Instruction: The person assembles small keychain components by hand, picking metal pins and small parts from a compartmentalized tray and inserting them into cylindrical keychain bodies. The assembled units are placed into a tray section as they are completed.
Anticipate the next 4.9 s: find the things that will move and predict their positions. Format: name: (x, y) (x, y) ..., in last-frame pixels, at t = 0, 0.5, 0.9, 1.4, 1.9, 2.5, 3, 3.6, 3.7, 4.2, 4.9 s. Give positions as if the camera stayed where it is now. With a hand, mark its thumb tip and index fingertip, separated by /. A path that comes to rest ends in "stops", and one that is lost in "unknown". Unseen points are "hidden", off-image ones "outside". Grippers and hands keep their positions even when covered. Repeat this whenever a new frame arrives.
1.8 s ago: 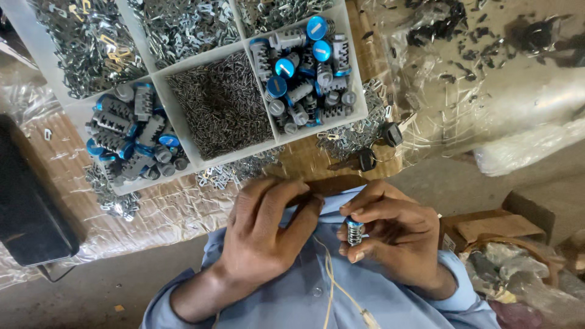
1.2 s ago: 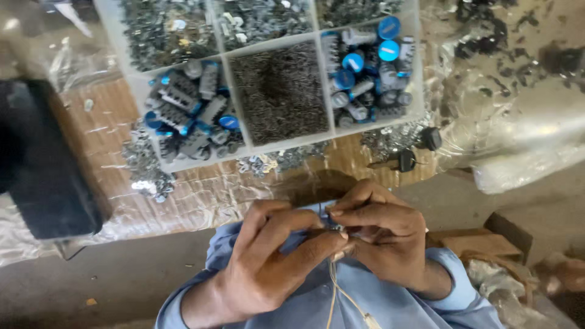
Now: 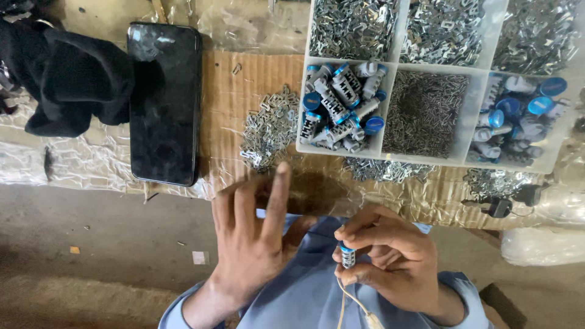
grey lock cylinder with blue cap: (347, 255) (361, 245) (341, 264) (364, 241) (370, 279) (499, 247) hidden hidden hidden hidden hidden
black-headed keys on a ring: (511, 203) (511, 203) (511, 203) (511, 203) (511, 203) (440, 228) (366, 253) hidden hidden hidden hidden
left hand: (307, 214)/(286, 170) (342, 256)/(353, 247) (337, 273)/(332, 235) (311, 236)/(327, 233) (378, 291)/(395, 254) (474, 248)/(478, 224) (372, 268)/(404, 259) (376, 128)/(381, 124) (387, 126)/(392, 120) (393, 118)/(423, 101) (406, 134)/(415, 118)
right hand: (346, 267)/(349, 236) (355, 262)/(365, 228) (345, 280)/(338, 245) (361, 257)/(369, 222) (377, 297)/(369, 262) (505, 255)/(507, 236) (373, 246)/(367, 210) (457, 153)/(457, 124) (458, 161)/(453, 140) (462, 148)/(462, 128) (466, 151)/(499, 97)

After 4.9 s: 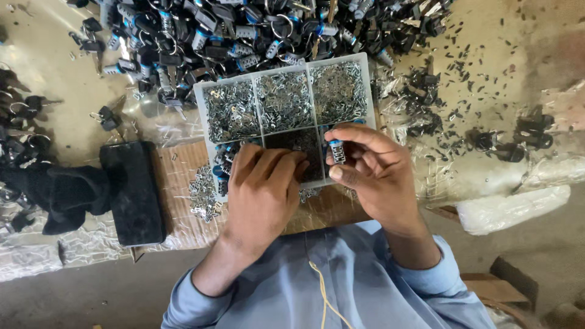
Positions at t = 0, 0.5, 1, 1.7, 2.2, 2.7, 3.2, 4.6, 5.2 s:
grey lock cylinder with blue cap: (337, 152) (329, 163) (324, 172) (330, 159) (328, 158) (326, 164) (332, 155) (318, 157) (319, 157)
left hand: (295, 170)/(296, 160) (313, 169)/(312, 159) (310, 172)/(306, 165) (295, 160)/(301, 150) (294, 164)/(298, 151) (313, 169)/(310, 162) (303, 153)/(295, 148) (304, 162)/(303, 155) (298, 165)/(297, 159)
right hand: (333, 173)/(338, 136) (327, 178)/(335, 145) (324, 180)/(331, 162) (326, 174)/(336, 144) (325, 175)/(334, 146) (325, 178)/(332, 153) (329, 172)/(337, 141) (319, 169)/(323, 144) (320, 169)/(327, 144)

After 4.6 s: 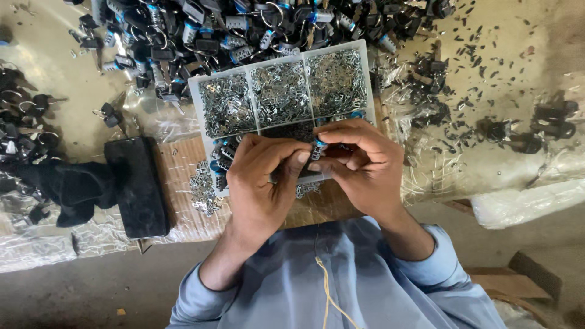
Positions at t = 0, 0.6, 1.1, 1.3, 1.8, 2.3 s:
left hand: (303, 156)/(301, 149) (297, 159)/(295, 153) (305, 160)/(302, 152) (304, 162)/(302, 154) (300, 154)/(293, 142) (298, 151)/(289, 143)

